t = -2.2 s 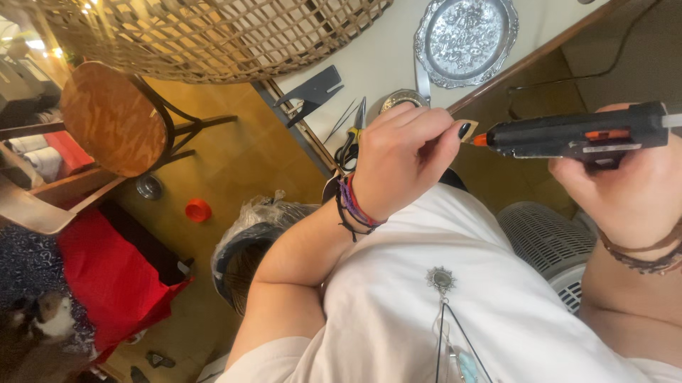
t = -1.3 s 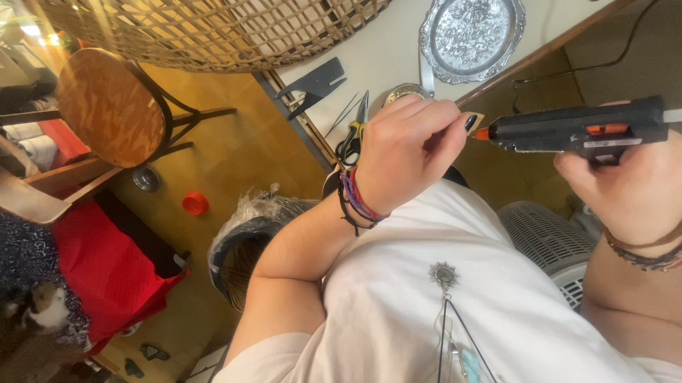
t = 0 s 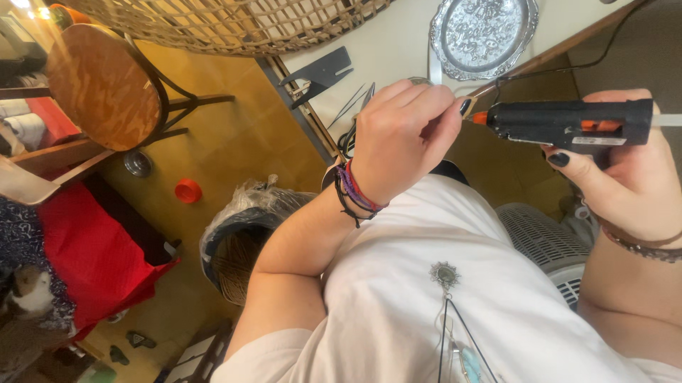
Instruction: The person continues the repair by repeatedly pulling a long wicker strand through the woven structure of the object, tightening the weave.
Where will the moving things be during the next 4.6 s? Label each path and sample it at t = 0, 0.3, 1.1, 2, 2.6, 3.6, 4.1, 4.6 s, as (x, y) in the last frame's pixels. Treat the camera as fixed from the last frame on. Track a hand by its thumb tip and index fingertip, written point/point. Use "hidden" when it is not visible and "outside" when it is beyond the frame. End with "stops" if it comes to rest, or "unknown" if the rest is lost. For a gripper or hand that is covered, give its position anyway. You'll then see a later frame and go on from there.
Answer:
black hot glue gun: (570, 123) (573, 122) (576, 114) (575, 114) (531, 95) (513, 105) (540, 100) (580, 71)
small tan wicker patch: (470, 106) (473, 105) (472, 98) (471, 100) (507, 165) (541, 163) (566, 153) (534, 152)
left hand: (457, 104)/(441, 129) (460, 102)/(439, 131) (458, 97)/(441, 121) (456, 97)/(441, 122) (499, 162)/(511, 175) (529, 161)/(546, 156) (553, 150)/(568, 156) (523, 152)/(534, 149)
right hand: (556, 158)/(585, 118) (558, 158)/(586, 118) (556, 152)/(589, 103) (555, 152)/(586, 105) (520, 141)/(528, 99) (593, 121)/(593, 127) (615, 139)/(577, 87) (562, 127)/(559, 110)

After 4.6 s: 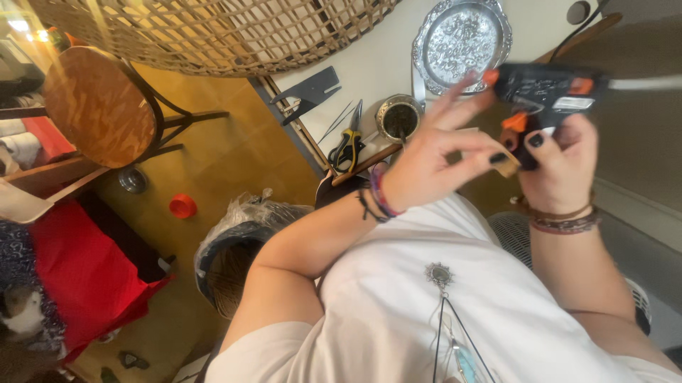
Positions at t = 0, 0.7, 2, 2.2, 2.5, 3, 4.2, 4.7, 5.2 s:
black hot glue gun: (546, 90) (525, 134) (522, 133) (512, 150) (518, 141) (533, 120) (370, 82) hidden hidden
small tan wicker patch: (507, 165) (432, 114) (436, 123) (431, 119) (434, 125) (435, 120) (163, 139) (16, 61) (53, 31)
long wicker strand: hidden hidden hidden hidden hidden hidden hidden outside (18, 58)
left hand: (497, 165)/(507, 162) (418, 106)/(408, 123) (425, 116)/(416, 132) (417, 112)/(411, 129) (420, 117)/(414, 134) (423, 115)/(421, 127) (159, 143)/(172, 143) (7, 65)/(27, 60) (44, 34)/(62, 31)
right hand: (532, 142)/(531, 126) (538, 159)/(550, 132) (530, 157)/(552, 132) (521, 176)/(543, 142) (525, 167)/(548, 137) (543, 147)/(559, 123) (303, 162)/(281, 156) (101, 79)/(88, 41) (80, 47)/(89, 59)

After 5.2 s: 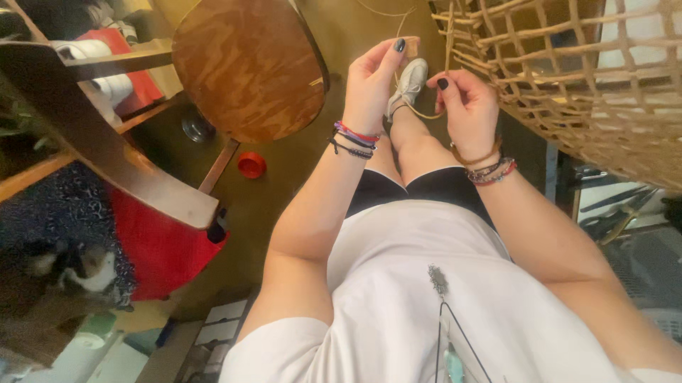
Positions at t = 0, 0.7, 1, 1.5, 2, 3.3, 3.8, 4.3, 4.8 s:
small tan wicker patch: (411, 47) (437, 51) (445, 53) (446, 51) (446, 51) (449, 56) (439, 50) (447, 55) (448, 51)
long wicker strand: (424, 115) (410, 120) (404, 122) (402, 120) (403, 122) (405, 128) (405, 134) stops
left hand: (403, 51)/(416, 46) (428, 51)/(438, 61) (432, 52)/(442, 61) (434, 48)/(447, 59) (435, 49)/(447, 61) (447, 57)/(453, 57) (419, 36)/(455, 41) (445, 47)/(467, 51) (448, 49)/(447, 52)
right hand: (444, 82)/(431, 91) (451, 93)/(431, 101) (445, 96)/(427, 105) (439, 95)/(422, 104) (441, 94)/(425, 104) (440, 95)/(426, 103) (441, 97)/(427, 104) (436, 99)/(422, 105) (431, 97)/(419, 99)

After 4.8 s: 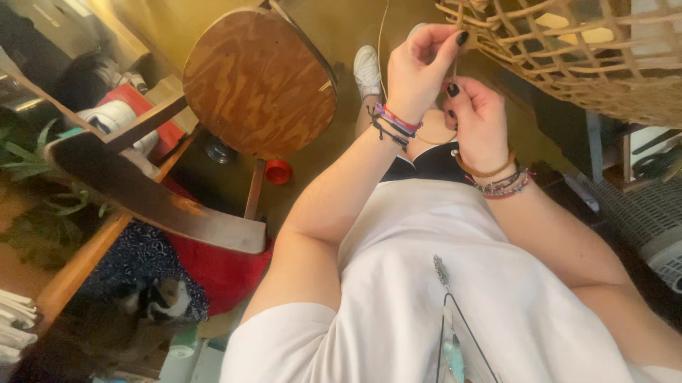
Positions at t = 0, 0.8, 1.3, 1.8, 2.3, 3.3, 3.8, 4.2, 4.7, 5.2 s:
long wicker strand: (432, 141) hidden hidden hidden hidden hidden outside (434, 84) (425, 144) (421, 162)
black-handled scissors: hidden (655, 161) (655, 161) (653, 163) (645, 167) (638, 208) (503, 150) (474, 96) (484, 116) (498, 115)
yellow-handled pliers: hidden (681, 148) (681, 148) outside outside outside outside hidden hidden hidden
left hand: (462, 42)/(461, 42) (452, 109)/(443, 68) (653, 184)/(656, 180) (645, 185)/(655, 167) (633, 183)/(643, 169) (614, 235)/(595, 224) (414, 77)/(430, 65) (452, 44)/(457, 36) (460, 54)/(484, 55) (465, 54)/(489, 37)
right hand: (453, 91)/(440, 95) (511, 171)/(512, 149) (632, 205)/(640, 199) (665, 177)/(665, 176) outside/(679, 170) (653, 236)/(637, 207) (514, 174)/(495, 169) (460, 95)/(454, 91) (449, 111)/(447, 124) (458, 120)/(456, 138)

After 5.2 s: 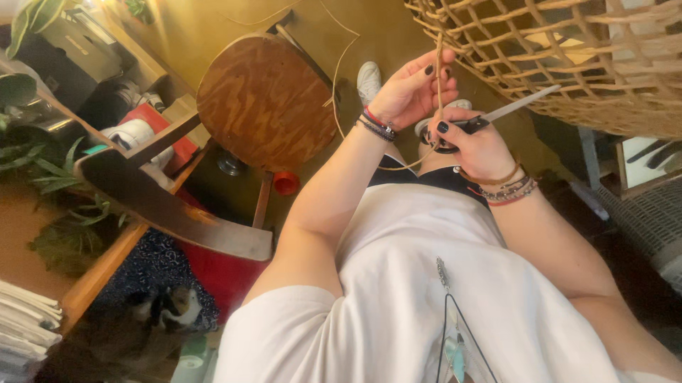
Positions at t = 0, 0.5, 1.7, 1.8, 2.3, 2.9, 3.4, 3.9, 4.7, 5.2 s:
small tan wicker patch: (439, 59) (440, 53) (434, 57) (434, 53) (427, 53) (420, 49) (406, 41) (430, 55) (439, 62) (443, 62)
long wicker strand: (405, 167) (402, 163) (399, 131) (399, 131) (395, 109) (344, 112) (331, 88) (344, 121) (372, 125) (375, 129)
black-handled scissors: (476, 123) (480, 121) (490, 130) (483, 138) (485, 136) (480, 137) (466, 141) (445, 159) (454, 157) (456, 143)
left hand: (440, 69)/(462, 54) (448, 81)/(450, 68) (429, 70)/(424, 75) (428, 67)/(427, 70) (422, 65)/(438, 58) (411, 68)/(414, 47) (400, 64)/(358, 26) (433, 74)/(439, 52) (426, 73)/(433, 72) (431, 76)/(435, 73)
right hand: (438, 128)/(438, 144) (440, 129)/(439, 143) (469, 138)/(453, 133) (462, 144)/(448, 140) (467, 147)/(461, 147) (462, 148)/(457, 148) (490, 175)/(450, 150) (448, 189)/(432, 168) (453, 191)/(440, 171) (445, 177)/(465, 162)

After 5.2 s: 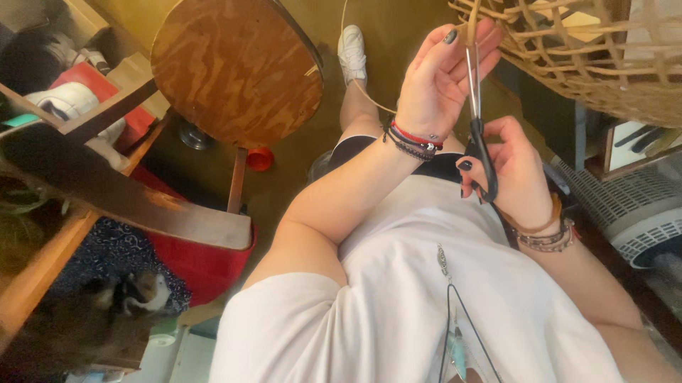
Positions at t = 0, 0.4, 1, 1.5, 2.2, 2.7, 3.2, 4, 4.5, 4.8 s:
long wicker strand: (384, 107) (381, 106) (380, 103) (380, 100) hidden hidden hidden hidden hidden outside
black-handled scissors: (476, 128) (471, 96) (468, 91) (468, 102) (509, 154) (627, 82) (627, 78) (675, 110) (666, 110) (666, 110)
left hand: (454, 46)/(458, 43) (457, 45)/(468, 43) (453, 46)/(465, 42) (443, 50)/(445, 46) (548, 174)/(559, 152) (668, 139)/outside (678, 141)/outside outside outside (457, 65)/(463, 43)
right hand: (460, 166)/(482, 148) (446, 136)/(481, 119) (439, 128)/(478, 113) (445, 142)/(480, 123) (536, 195)/(553, 179) outside outside unknown

